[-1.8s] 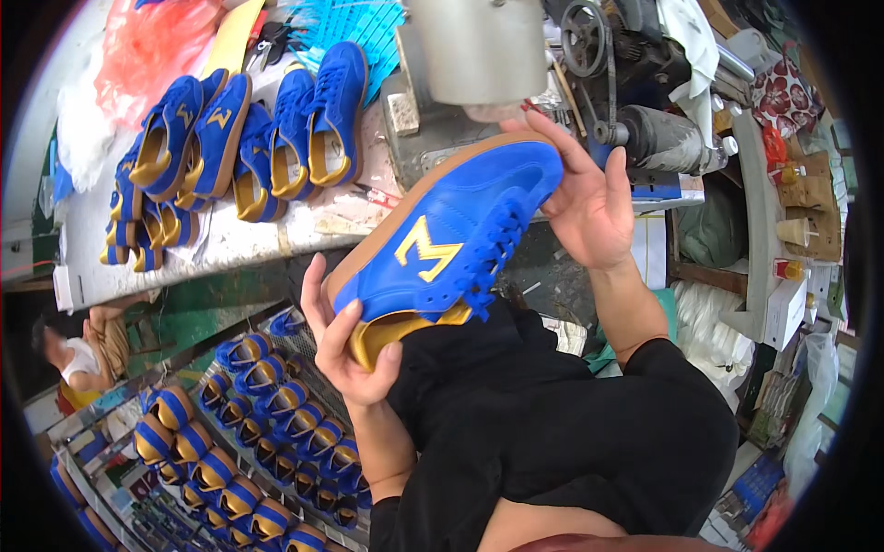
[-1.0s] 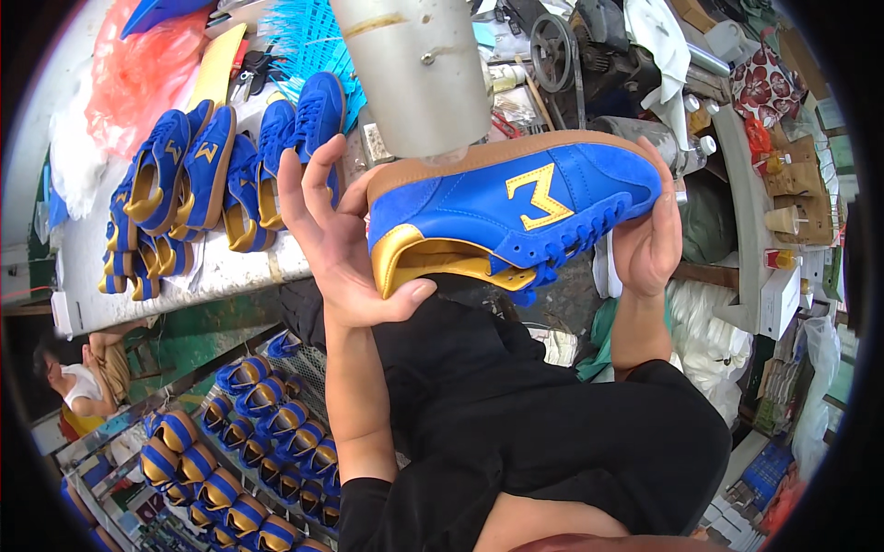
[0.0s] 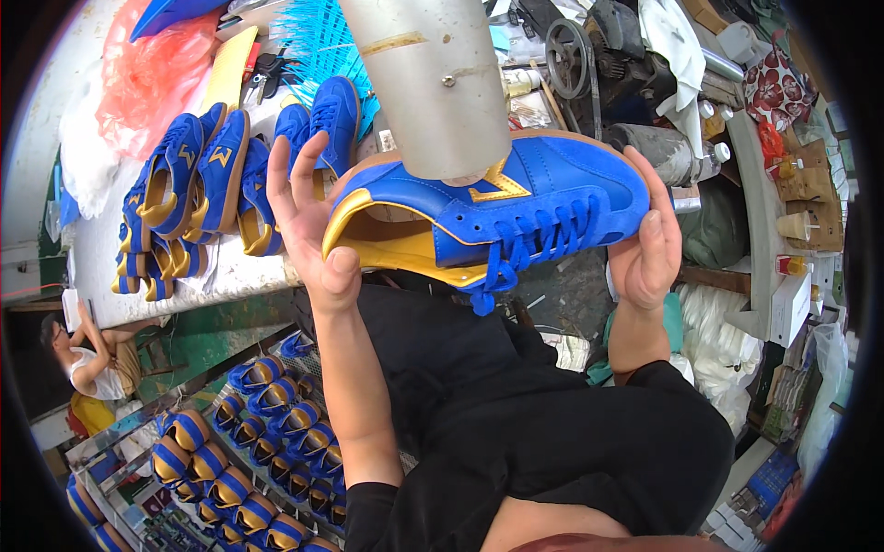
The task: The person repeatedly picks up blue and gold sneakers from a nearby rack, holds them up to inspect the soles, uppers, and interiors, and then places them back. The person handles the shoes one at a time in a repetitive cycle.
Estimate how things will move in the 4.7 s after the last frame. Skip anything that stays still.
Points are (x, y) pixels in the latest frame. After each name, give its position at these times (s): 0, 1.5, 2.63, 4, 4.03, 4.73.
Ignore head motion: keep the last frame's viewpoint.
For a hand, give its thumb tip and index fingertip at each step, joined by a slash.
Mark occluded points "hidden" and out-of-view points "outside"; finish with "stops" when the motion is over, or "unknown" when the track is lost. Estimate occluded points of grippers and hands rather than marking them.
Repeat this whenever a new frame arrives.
blue and gold sneaker: (486, 214) (361, 362) (469, 256) (352, 375) (351, 376) (348, 384)
left hand: (353, 254)/(282, 138) (304, 403)/(286, 350) (356, 311)/(372, 240) (302, 424)/(325, 385) (302, 427)/(324, 387) (366, 431)/(356, 433)
right hand: (657, 208)/(629, 152) (444, 329)/(417, 263) (615, 221)/(576, 160) (371, 318)/(361, 288) (368, 321)/(357, 289) (317, 351)/(306, 323)

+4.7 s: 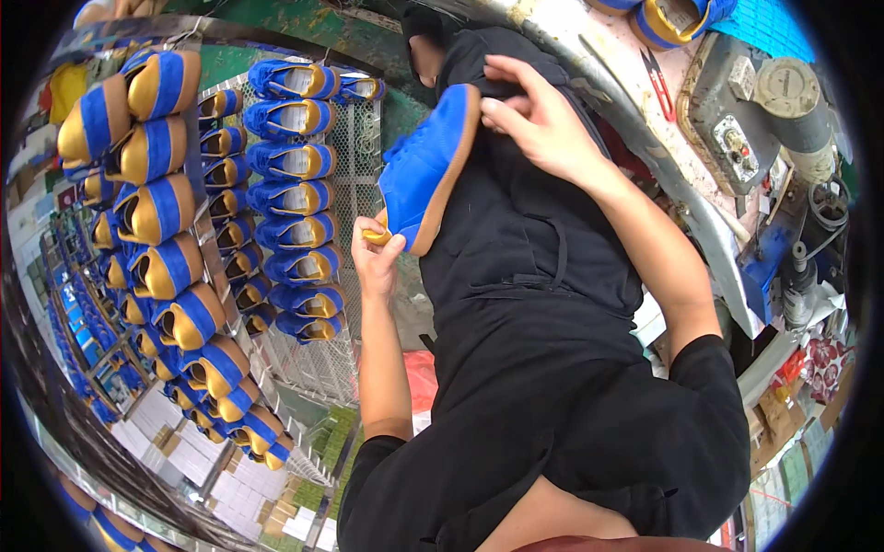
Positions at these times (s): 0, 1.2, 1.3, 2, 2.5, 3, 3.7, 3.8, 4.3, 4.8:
blue and gold sneaker: (428, 168) (362, 111) (357, 117) hidden hidden hidden hidden hidden hidden hidden
blue and gold sneaker: hidden hidden hidden hidden (669, 116) (780, 264) (819, 276) (824, 283) (840, 290) (839, 279)
left hand: (403, 238)/(381, 230) (368, 129)/(359, 135) (367, 128)/(360, 133) unknown
right hand: (491, 103)/(492, 64) (479, 102)/(466, 92) (477, 105)/(464, 96) (468, 91)/(462, 85) (701, 214)/(698, 147) (770, 310)/(781, 232) (767, 331)/(763, 262) (757, 342)/(754, 267) (742, 364)/(747, 280) (746, 362)/(749, 279)

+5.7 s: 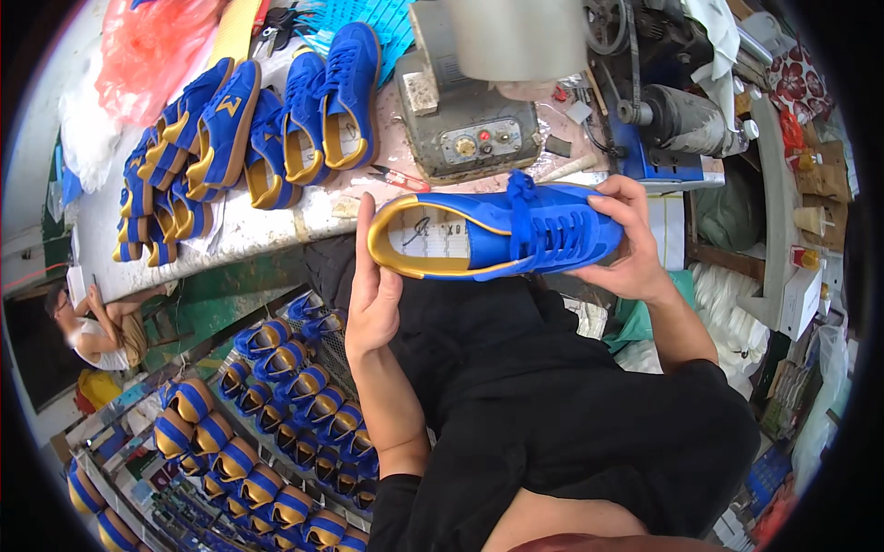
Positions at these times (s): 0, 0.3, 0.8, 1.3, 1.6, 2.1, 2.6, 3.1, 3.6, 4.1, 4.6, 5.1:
blue and gold sneaker: (495, 232) (499, 249) (501, 253) (511, 248) (568, 201) (542, 168) (482, 195) (482, 212) (525, 195) (529, 187) (511, 235) (484, 273)
left hand: (392, 270)/(371, 200) (421, 320)/(390, 231) (453, 335)/(403, 252) (441, 317)/(386, 203) (482, 277)/(430, 134) (416, 233)/(381, 116) (345, 294)/(330, 195) (357, 300)/(377, 228) (342, 271)/(404, 203) (344, 222)/(398, 189) (483, 307)/(488, 287) (368, 294)/(333, 283)
right hand: (574, 267)/(591, 201) (581, 231)/(610, 198) (575, 219)/(615, 174) (593, 230)/(613, 160) (648, 215)/(675, 150) (640, 200)/(653, 128) (592, 190)/(587, 117) (608, 159)/(573, 119) (685, 141)/(618, 108) (686, 145)/(617, 108) (592, 177)/(540, 142) (574, 192)/(522, 166)

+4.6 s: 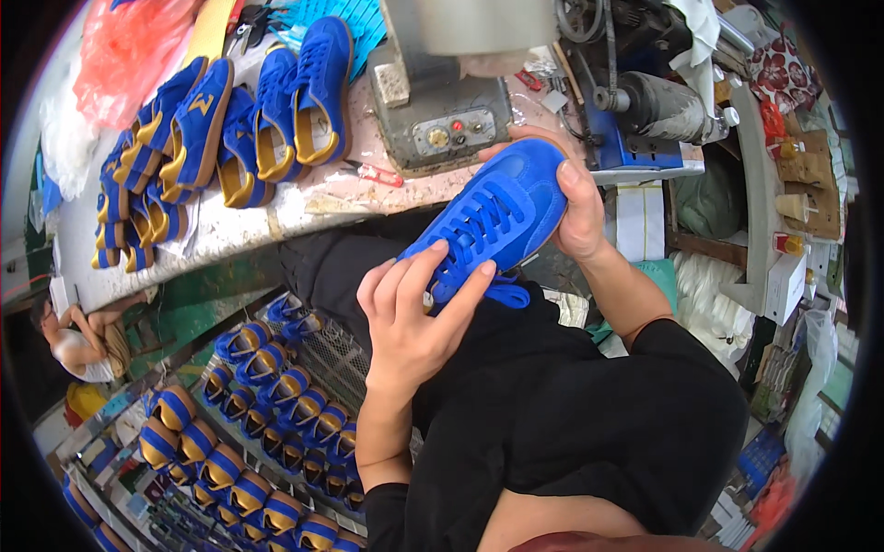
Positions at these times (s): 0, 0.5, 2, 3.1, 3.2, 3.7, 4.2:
blue and gold sneaker: (486, 224) (459, 263) (415, 276) (364, 332) (354, 345) (353, 358) hidden
left hand: (460, 299)/(463, 277) (343, 289)/(306, 280) (342, 337)/(334, 299) (344, 382)/(320, 357) (354, 399)/(326, 377) (361, 360)/(365, 365) (343, 360)/(341, 367)
right hand: (568, 161)/(514, 129) (550, 177)/(496, 154) (498, 178)/(461, 195) (388, 228)/(374, 245) (352, 248)/(348, 260) (280, 290)/(277, 280) (279, 291)/(278, 289)

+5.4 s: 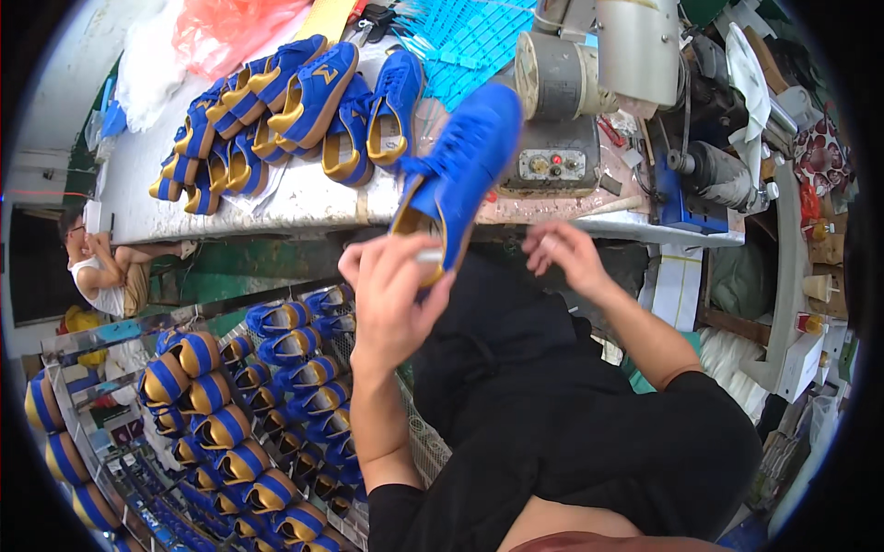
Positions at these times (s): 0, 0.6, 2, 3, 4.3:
blue and gold sneaker: (456, 179) (589, 216) (543, 220) (582, 186) (518, 276)
left hand: (446, 275)/(433, 269) (534, 281)/(476, 212) (448, 278)/(411, 225) (412, 171)/(459, 151) (469, 303)/(460, 305)
right hand: (552, 237)/(533, 230) (691, 198)/(660, 169) (660, 183)/(623, 161) (713, 158)/(672, 158) (588, 268)/(578, 218)

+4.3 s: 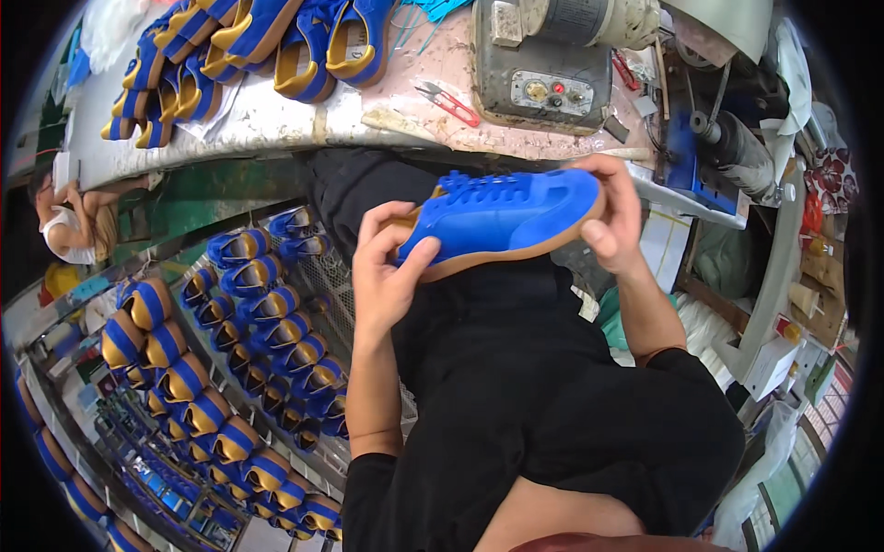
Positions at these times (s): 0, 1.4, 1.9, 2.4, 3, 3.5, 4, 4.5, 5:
blue and gold sneaker: (497, 221) (528, 115) (520, 90) (519, 90) (461, 185) (478, 221) (480, 216) (537, 196) (650, 172)
left hand: (436, 245)/(426, 245) (346, 218)/(285, 110) (291, 161)/(272, 93) (308, 141)/(305, 76) (321, 313)/(292, 201) (442, 251)/(409, 213) (443, 321)/(442, 281) (447, 268)/(379, 169) (564, 238)/(494, 52)
right hand: (585, 226)/(580, 162) (694, 178)/(649, 66) (687, 152)/(651, 59) (662, 156)/(648, 65) (621, 194)/(572, 96) (559, 183)/(528, 152) (581, 171)/(549, 142) (688, 175)/(658, 127) (766, 212)/(751, 156)

